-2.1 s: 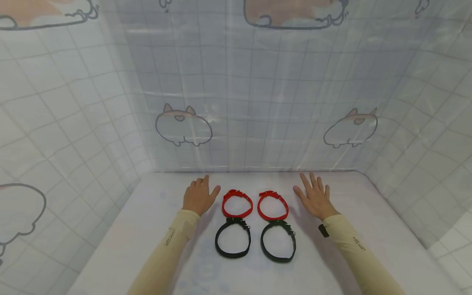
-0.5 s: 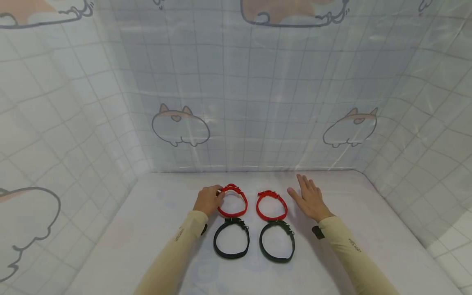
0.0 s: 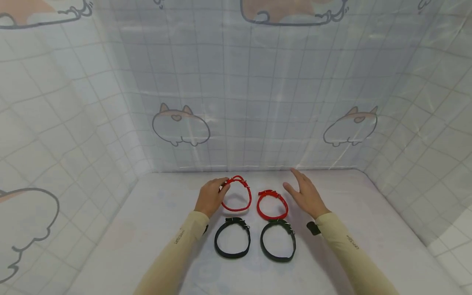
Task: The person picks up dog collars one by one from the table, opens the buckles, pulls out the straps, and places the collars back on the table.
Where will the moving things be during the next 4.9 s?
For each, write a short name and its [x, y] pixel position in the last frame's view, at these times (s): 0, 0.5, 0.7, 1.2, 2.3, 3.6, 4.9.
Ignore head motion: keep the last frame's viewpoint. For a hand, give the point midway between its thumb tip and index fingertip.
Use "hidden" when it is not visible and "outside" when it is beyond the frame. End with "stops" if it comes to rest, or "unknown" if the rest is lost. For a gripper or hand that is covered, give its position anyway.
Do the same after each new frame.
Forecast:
red dog collar: [236, 194] [247, 197] [251, 200] [255, 202] [251, 204] [250, 205] [246, 203]
left hand: [223, 184] [238, 186] [241, 189] [245, 192] [248, 195] [249, 197] [245, 196]
right hand: [282, 177] [262, 181] [257, 184] [255, 190] [253, 195] [252, 199] [253, 199]

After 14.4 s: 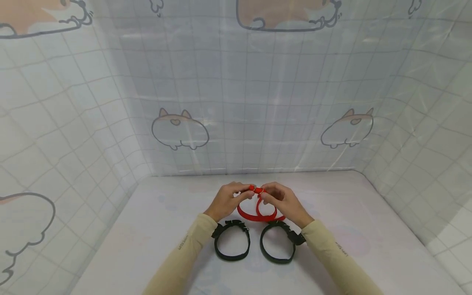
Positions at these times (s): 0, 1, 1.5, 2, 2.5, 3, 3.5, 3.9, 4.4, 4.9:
red dog collar: [257, 204] [259, 207] [259, 207] [260, 211] [256, 205] [256, 190] [256, 182] [255, 185] [256, 187] [254, 189]
left hand: [248, 194] [250, 193] [248, 192] [248, 192] [241, 187] [231, 172] [227, 165] [224, 166] [212, 170] [203, 179]
right hand: [255, 195] [256, 195] [256, 193] [258, 195] [263, 188] [273, 173] [278, 162] [278, 167] [290, 176] [294, 186]

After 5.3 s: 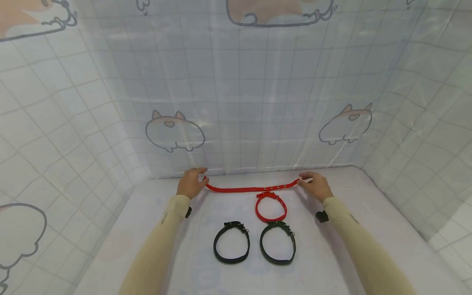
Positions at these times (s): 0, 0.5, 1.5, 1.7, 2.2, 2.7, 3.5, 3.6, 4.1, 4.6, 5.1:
red dog collar: [271, 207] [271, 207] [267, 205] [265, 202] [262, 199] [261, 197] [256, 203] [256, 203] [255, 200] [255, 203] [251, 203]
left hand: [201, 175] [239, 188] [253, 195] [253, 190] [253, 186] [253, 187] [255, 194] stops
right hand: [294, 180] [283, 181] [270, 187] [268, 187] [265, 186] [261, 188] [256, 195] [256, 194] [257, 191] [258, 193] [256, 196]

